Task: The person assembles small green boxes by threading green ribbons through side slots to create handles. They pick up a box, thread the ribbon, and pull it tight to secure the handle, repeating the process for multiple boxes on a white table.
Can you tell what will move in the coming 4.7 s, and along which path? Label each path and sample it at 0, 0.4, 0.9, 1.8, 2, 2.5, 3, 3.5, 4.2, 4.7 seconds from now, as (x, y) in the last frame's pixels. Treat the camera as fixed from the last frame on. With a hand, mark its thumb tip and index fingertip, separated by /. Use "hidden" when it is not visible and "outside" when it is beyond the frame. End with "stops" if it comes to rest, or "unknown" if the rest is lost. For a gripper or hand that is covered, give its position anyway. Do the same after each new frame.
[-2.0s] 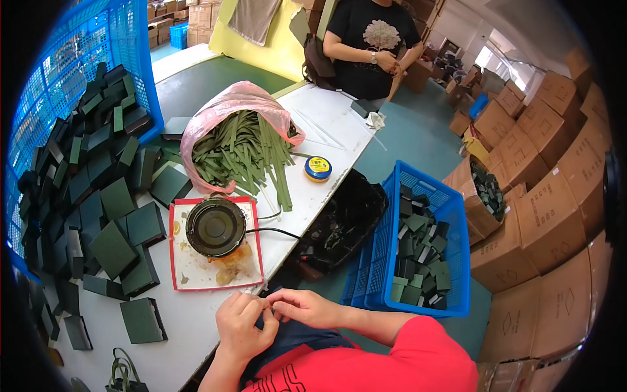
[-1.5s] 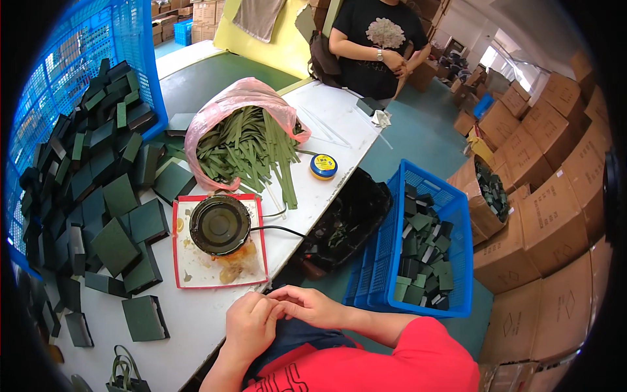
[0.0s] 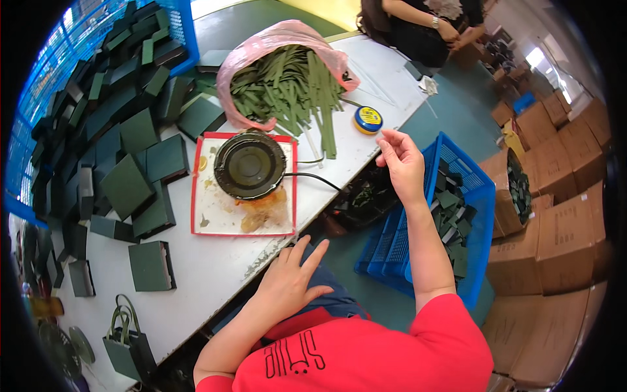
dark green box: (152, 267) (152, 267) (157, 266) (162, 270) (167, 267) (172, 268) stops
green ribbon: (327, 127) (327, 127) (321, 121) (357, 57) (336, 94) (300, 85) (310, 56) (373, 33) (293, 181) (287, 184)
left hand: (327, 276)/(318, 259) (223, 273)/(214, 258) (176, 285)/(141, 256) (185, 288)/(147, 258) (187, 288)/(147, 251) (191, 289)/(149, 250) stops
right hand: (382, 141)/(379, 137) (326, 161)/(324, 151) (325, 145)/(327, 145) (369, 24)/(368, 18) (322, 51)/(323, 49) (291, 74)/(295, 75) (316, 35)/(316, 35) (371, 41)/(369, 45) (297, 182)/(297, 189) (288, 180)/(292, 187)

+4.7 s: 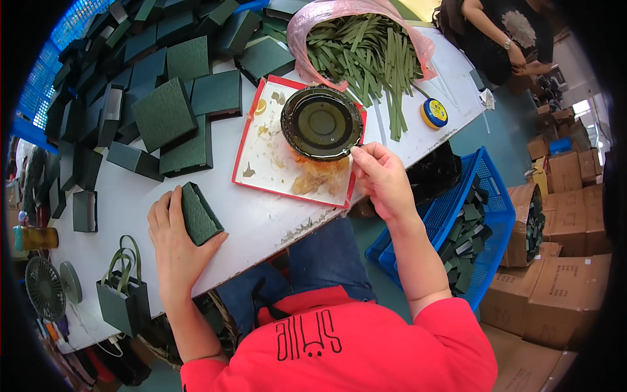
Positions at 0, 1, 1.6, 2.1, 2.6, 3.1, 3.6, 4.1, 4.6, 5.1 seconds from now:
dark green box: (200, 215) (259, 233) (272, 243) (265, 236) (241, 230) (256, 243) (257, 248) (230, 254) (259, 253) (259, 251)
green ribbon: (351, 153) (283, 257) (298, 262) (291, 248) (275, 242) (286, 260) (307, 249) (316, 240) (323, 235) (323, 234)
left hand: (215, 237)/(178, 189) (277, 268)/(253, 188) (276, 268)/(269, 203) (274, 263)/(257, 195) (260, 257)/(232, 189) (271, 270)/(249, 198) (278, 277)/(244, 204) (255, 286)/(217, 220) (276, 283)/(252, 215) (277, 282)/(253, 215)
right hand: (355, 150)/(355, 158) (286, 255)/(295, 253) (288, 259)/(299, 265) (290, 233)/(292, 238) (443, 184)/(439, 182) (312, 223)/(322, 204) (322, 232)/(299, 227) (380, 186)/(365, 176) (352, 161)/(342, 168) (347, 160)/(345, 171)

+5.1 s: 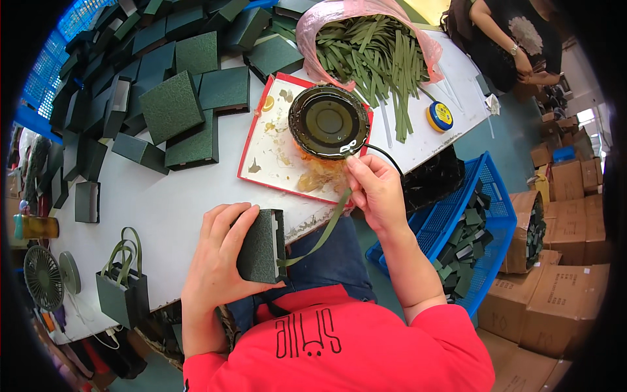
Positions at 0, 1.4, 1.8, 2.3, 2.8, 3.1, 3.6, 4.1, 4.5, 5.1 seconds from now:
dark green box: (262, 246) (273, 258) (273, 260) (241, 236) (259, 274) (202, 231) (191, 215) (190, 222) (196, 235) (221, 232)
green ribbon: (326, 231) (304, 275) (301, 275) (287, 228) (291, 269) (260, 214) (170, 179) (184, 208) (199, 234) (225, 235)
green ribbon: hidden hidden hidden hidden hidden hidden hidden hidden (395, 79) (368, 169)
left hand: (278, 278)/(257, 210) (281, 287)/(274, 218) (282, 288)/(274, 222) (263, 269)/(230, 199) (272, 304)/(256, 228) (225, 260)/(187, 201) (167, 223)/(161, 212) (203, 247)/(191, 243) (209, 267)/(204, 212) (235, 263)/(224, 202)
right hand: (353, 159)/(350, 170) (296, 232)/(305, 246) (290, 234)/(296, 245) (431, 176)/(414, 184) (301, 241)/(303, 200) (430, 162)/(427, 158) (410, 104)/(412, 98) (371, 63)/(375, 59) (395, 67)/(399, 64) (370, 177)/(361, 179)

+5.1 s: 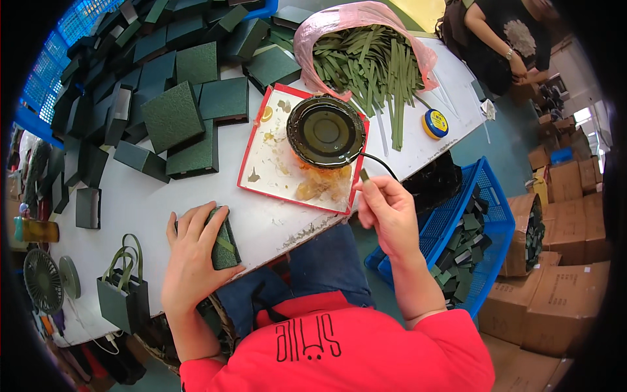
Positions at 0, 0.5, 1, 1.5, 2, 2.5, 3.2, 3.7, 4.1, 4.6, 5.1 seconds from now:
dark green box: (221, 240) (222, 241) (223, 241) (244, 251) (251, 258) (258, 262) (256, 260) (227, 262) (250, 257) (253, 257) (261, 260)
green ribbon: (225, 243) (225, 243) (224, 242) (245, 254) (253, 259) (261, 264) (256, 266) (226, 269) (250, 265) (253, 264) (260, 263)
green ribbon: (364, 177) (347, 167) (346, 169) (285, 257) (279, 269) (282, 271) (298, 263) (311, 247) (304, 240) (303, 240) (286, 276)
left hand: (235, 270)/(225, 210) (234, 272)/(223, 213) (235, 269)/(220, 209) (263, 281)/(243, 208) (267, 287)/(255, 213) (270, 283)/(264, 222) (272, 285)/(255, 218) (247, 293)/(225, 226) (261, 290)/(250, 220) (264, 290)/(255, 221) (276, 295)/(264, 215)
right hand: (366, 185)/(358, 187) (351, 168)/(346, 182) (352, 169)/(349, 182) (292, 261)/(291, 266) (277, 273)/(284, 280) (279, 269)/(284, 277) (298, 276)/(280, 280) (374, 201)/(359, 194) (355, 174)/(344, 182) (350, 167)/(345, 179) (298, 244)/(299, 250)

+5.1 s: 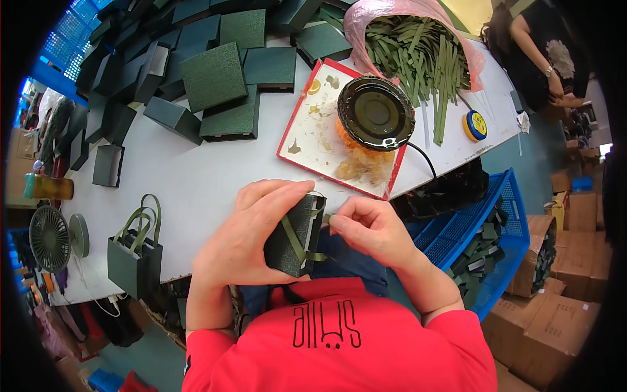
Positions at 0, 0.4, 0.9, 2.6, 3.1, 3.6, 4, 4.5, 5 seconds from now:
dark green box: (295, 235) (296, 241) (297, 242) (294, 234) (263, 221) (284, 253) (281, 243) (269, 231) (280, 236)
green ribbon: (293, 238) (296, 243) (299, 246) (295, 238) (261, 224) (283, 257) (283, 243) (267, 232) (278, 238)
green ribbon: (317, 255) (320, 260) (317, 256) (329, 208) (322, 202) (311, 251) (313, 224) (328, 218) (308, 241)
left hand: (303, 274)/(306, 188) (303, 279)/(312, 193) (300, 273)/(315, 200) (300, 263)/(302, 186) (283, 254)/(258, 170) (297, 291)/(296, 207) (299, 280)/(294, 193) (287, 266)/(272, 183) unknown
right hand: (335, 223)/(334, 230) (326, 219)/(328, 227) (326, 221)/(328, 226) (319, 242)/(324, 232) (445, 203)/(432, 207) (314, 230)/(316, 201) (311, 235)/(315, 211) (469, 195)/(455, 189) (319, 211)/(317, 210)

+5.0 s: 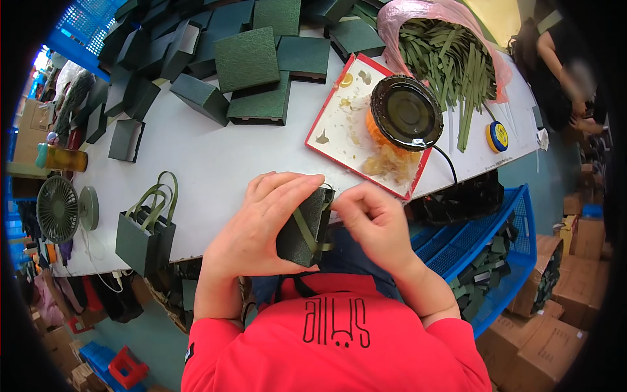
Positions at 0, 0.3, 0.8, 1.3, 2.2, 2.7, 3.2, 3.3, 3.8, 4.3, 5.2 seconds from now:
dark green box: (302, 225) (308, 229) (305, 216) (295, 214) (300, 214) (310, 222) (307, 218) (309, 218) (297, 208) (248, 198) (286, 227)
green ribbon: (300, 227) (307, 231) (306, 218) (294, 216) (301, 217) (313, 226) (309, 223) (312, 223) (297, 210) (239, 196) (281, 228)
green ribbon: (329, 233) (333, 232) (353, 204) (351, 202) (349, 199) (331, 230) (329, 228) (330, 229) (343, 195) (327, 190) (332, 209)
right hand: (343, 204)/(341, 202) (346, 194)/(347, 199) (365, 181)/(367, 181) (345, 223)/(349, 220) (360, 181)/(361, 179) (333, 194)/(337, 194) (336, 192)/(338, 191) (332, 193)/(336, 193) (353, 173)/(358, 174) (561, 233)/(556, 224) (346, 208)/(345, 207)

